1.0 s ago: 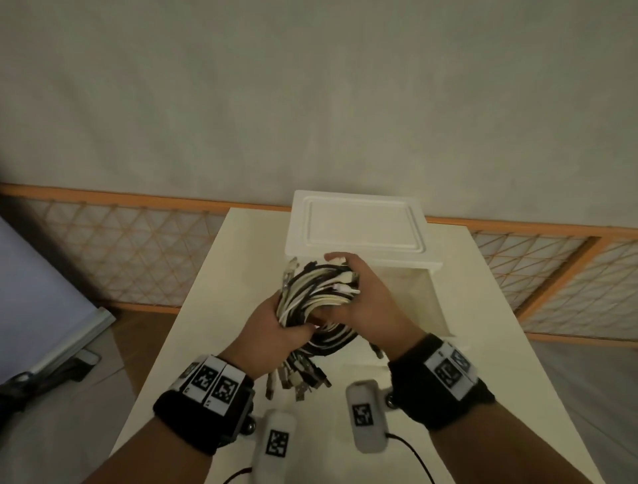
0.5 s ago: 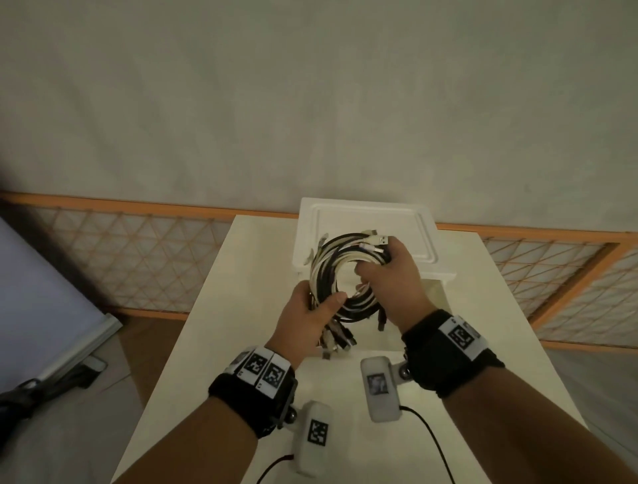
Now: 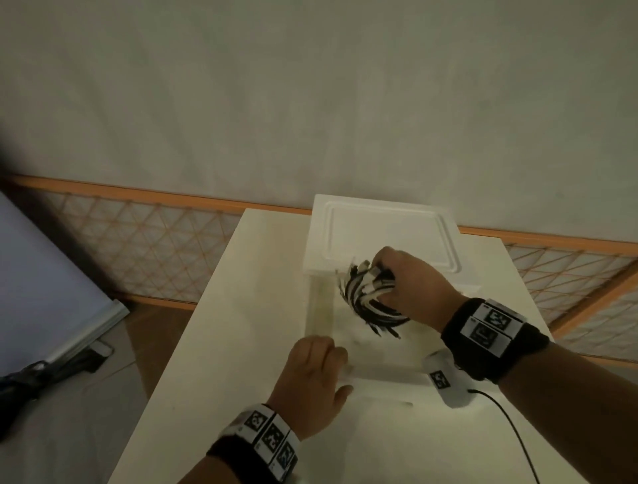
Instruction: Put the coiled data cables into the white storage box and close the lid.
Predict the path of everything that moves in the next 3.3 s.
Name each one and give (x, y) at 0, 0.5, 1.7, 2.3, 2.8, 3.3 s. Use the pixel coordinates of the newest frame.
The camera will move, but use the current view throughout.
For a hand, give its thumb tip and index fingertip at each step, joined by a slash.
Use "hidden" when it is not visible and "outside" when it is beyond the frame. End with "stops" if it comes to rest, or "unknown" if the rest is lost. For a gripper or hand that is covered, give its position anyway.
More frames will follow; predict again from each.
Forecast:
coiled bundle of black and white data cables: (373, 296) (352, 336) (356, 319) stops
white storage box drawer: (384, 339) (384, 339) (384, 339) (384, 339) (394, 317) (391, 295)
left hand: (352, 391)/(343, 361) (348, 396)/(337, 376) (328, 393)/(325, 385) (294, 394)/(300, 389) (324, 363)/(323, 331) (348, 338)/(310, 305)
right hand: (379, 291)/(375, 266) (348, 327)/(333, 311) (345, 300)/(343, 272) (488, 364)/(451, 390) (486, 335)/(438, 338) (439, 295)/(452, 296)

